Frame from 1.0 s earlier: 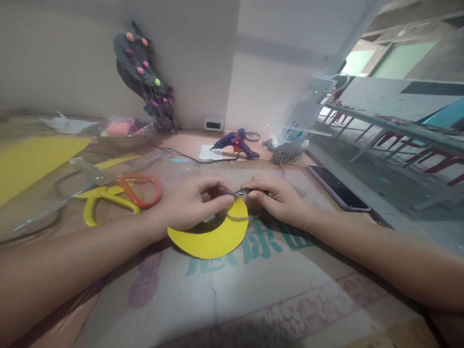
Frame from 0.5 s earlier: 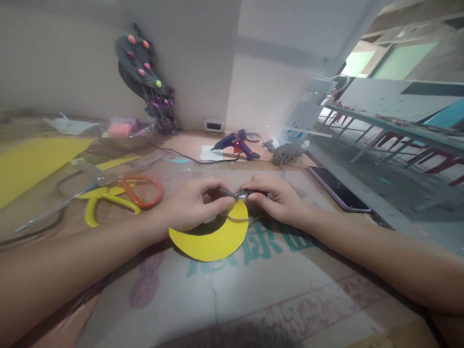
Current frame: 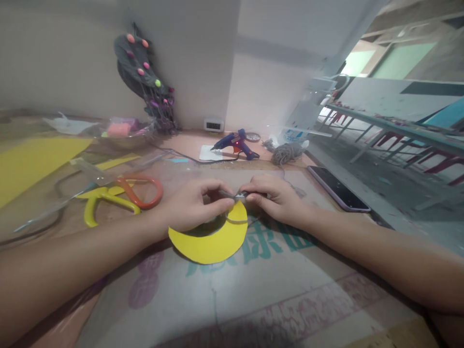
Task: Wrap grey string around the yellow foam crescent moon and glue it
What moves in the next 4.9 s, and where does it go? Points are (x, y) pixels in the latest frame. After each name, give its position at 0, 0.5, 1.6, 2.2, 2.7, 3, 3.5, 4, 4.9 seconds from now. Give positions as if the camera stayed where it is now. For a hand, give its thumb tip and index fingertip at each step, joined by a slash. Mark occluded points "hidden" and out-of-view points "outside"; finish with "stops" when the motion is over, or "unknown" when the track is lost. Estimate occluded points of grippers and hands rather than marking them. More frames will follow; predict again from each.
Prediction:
yellow foam crescent moon: (215, 247) (214, 241) (206, 251) (204, 254) (208, 245) (205, 243) (200, 243) stops
small dark metal tool: (244, 195) (255, 191) (260, 209) (257, 210) (265, 201) (258, 186) (244, 194) stops
left hand: (233, 203)/(231, 202) (234, 192)/(228, 205) (235, 199)/(233, 208) (233, 214)/(233, 217) (236, 203)/(228, 212) (232, 203)/(225, 211) stops
right hand: (246, 196)/(238, 195) (248, 199)/(246, 193) (239, 212)/(239, 215) (240, 214)/(238, 216) (242, 202)/(243, 207) (257, 197)/(244, 189) (250, 196)/(237, 188) stops

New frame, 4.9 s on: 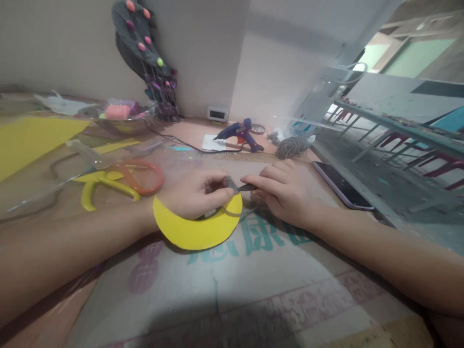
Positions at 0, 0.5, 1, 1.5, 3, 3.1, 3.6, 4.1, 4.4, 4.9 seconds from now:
yellow foam crescent moon: (201, 235) (201, 236) (201, 234) (202, 234) (203, 232) (203, 233) (201, 232) (201, 234) (201, 233) (214, 230)
small dark metal tool: (247, 188) (247, 189) (248, 187) (247, 189) (247, 188) (246, 188) (246, 188) (244, 190) (245, 188) (264, 190)
right hand: (255, 187)/(243, 181) (254, 188)/(242, 184) (256, 190)/(242, 182) (254, 191)/(241, 182) (255, 190)/(241, 182) (254, 190)/(241, 182) (254, 189)/(241, 181) (255, 189)/(239, 182) (255, 188)/(240, 183) (246, 193)/(244, 193)

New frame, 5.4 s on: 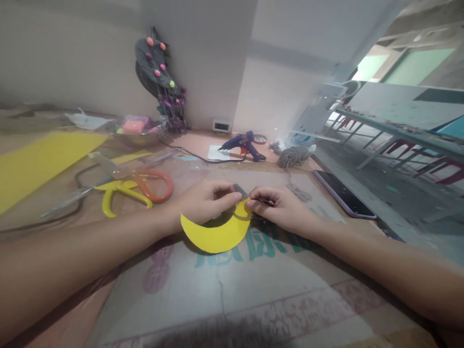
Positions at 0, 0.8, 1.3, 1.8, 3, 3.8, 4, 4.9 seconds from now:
small dark metal tool: (265, 202) (268, 199) (270, 198) (268, 202) (248, 203) stops
right hand: (247, 203)/(248, 209) (247, 202)/(246, 206) (248, 199)/(250, 204) (245, 203)/(247, 207) (251, 206)/(244, 200) stops

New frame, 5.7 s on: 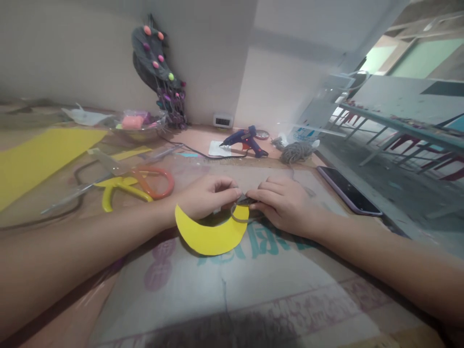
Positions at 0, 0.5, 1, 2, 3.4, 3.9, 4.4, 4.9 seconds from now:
yellow foam crescent moon: (213, 240) (222, 236) (229, 231) (229, 225) (227, 240) (227, 240) (226, 239) (223, 236)
grey string: (240, 219) (244, 214) (250, 208) (248, 203) (246, 220) (245, 219) stops
small dark metal tool: (249, 200) (269, 191) (273, 191) (273, 191) (267, 201) (267, 200) (268, 196) (268, 194)
left hand: (244, 193)/(234, 204) (244, 188)/(236, 202) (247, 193)/(239, 203) (242, 185)/(236, 192) (247, 196)/(243, 205) (249, 198)/(242, 204) (249, 196)/(242, 203) (246, 196)/(239, 206)
right hand: (251, 202)/(247, 198) (254, 197)/(253, 191) (252, 192)/(256, 202) (254, 189)/(256, 199) (248, 201)/(247, 206) (248, 203)/(247, 208) (248, 195)/(247, 199) (250, 194)/(249, 198)

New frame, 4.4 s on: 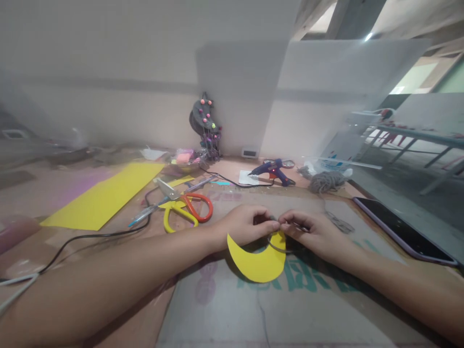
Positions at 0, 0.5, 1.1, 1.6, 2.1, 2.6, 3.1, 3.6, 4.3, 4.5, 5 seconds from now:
yellow foam crescent moon: (260, 267) (258, 263) (258, 266) (256, 258) (254, 260) (252, 261) (249, 261) stops
small dark metal tool: (299, 227) (299, 225) (297, 227) (290, 213) (288, 221) (284, 224) stops
left hand: (281, 226)/(273, 232) (278, 226)/(271, 235) (279, 230)/(272, 236) (276, 225)/(271, 230) (275, 223)/(268, 232) (273, 225)/(266, 233) (271, 225)/(264, 233) (270, 226)/(265, 234) stops
right hand: (279, 225)/(278, 229) (282, 224)/(280, 228) (279, 229)/(279, 232) (292, 217)/(282, 211) (292, 227)/(282, 217) (290, 227)/(281, 219) stops

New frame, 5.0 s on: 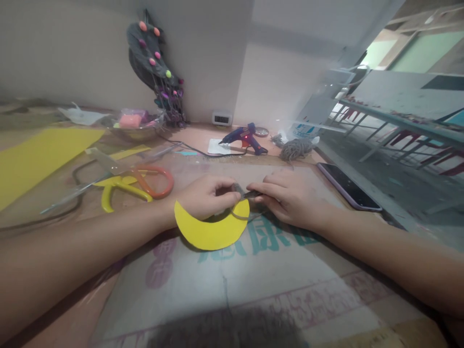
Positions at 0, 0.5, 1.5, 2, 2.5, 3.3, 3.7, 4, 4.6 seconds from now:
yellow foam crescent moon: (214, 235) (212, 236) (214, 235) (214, 237) (215, 235) (214, 232) (228, 234) (228, 237) (230, 246)
grey string: (240, 216) (239, 216) (241, 217) (240, 218) (241, 216) (241, 215) (248, 208) (248, 211) (249, 219)
small dark metal tool: (252, 193) (252, 195) (252, 194) (252, 196) (254, 192) (253, 193) (268, 194) (269, 196) (265, 196)
left hand: (241, 197)/(236, 205) (241, 198)/(236, 207) (241, 197)/(236, 206) (241, 199)/(235, 207) (241, 197)/(237, 205) (241, 195)/(236, 204) (246, 192)/(237, 203) (247, 186)/(238, 199) (247, 192)/(241, 202)
right hand: (257, 197)/(249, 189) (255, 196)/(249, 192) (257, 198)/(248, 190) (256, 199)/(248, 191) (258, 197)/(250, 189) (258, 196)/(250, 188) (250, 197)/(250, 199) (250, 199)/(251, 203) (249, 199)/(247, 203)

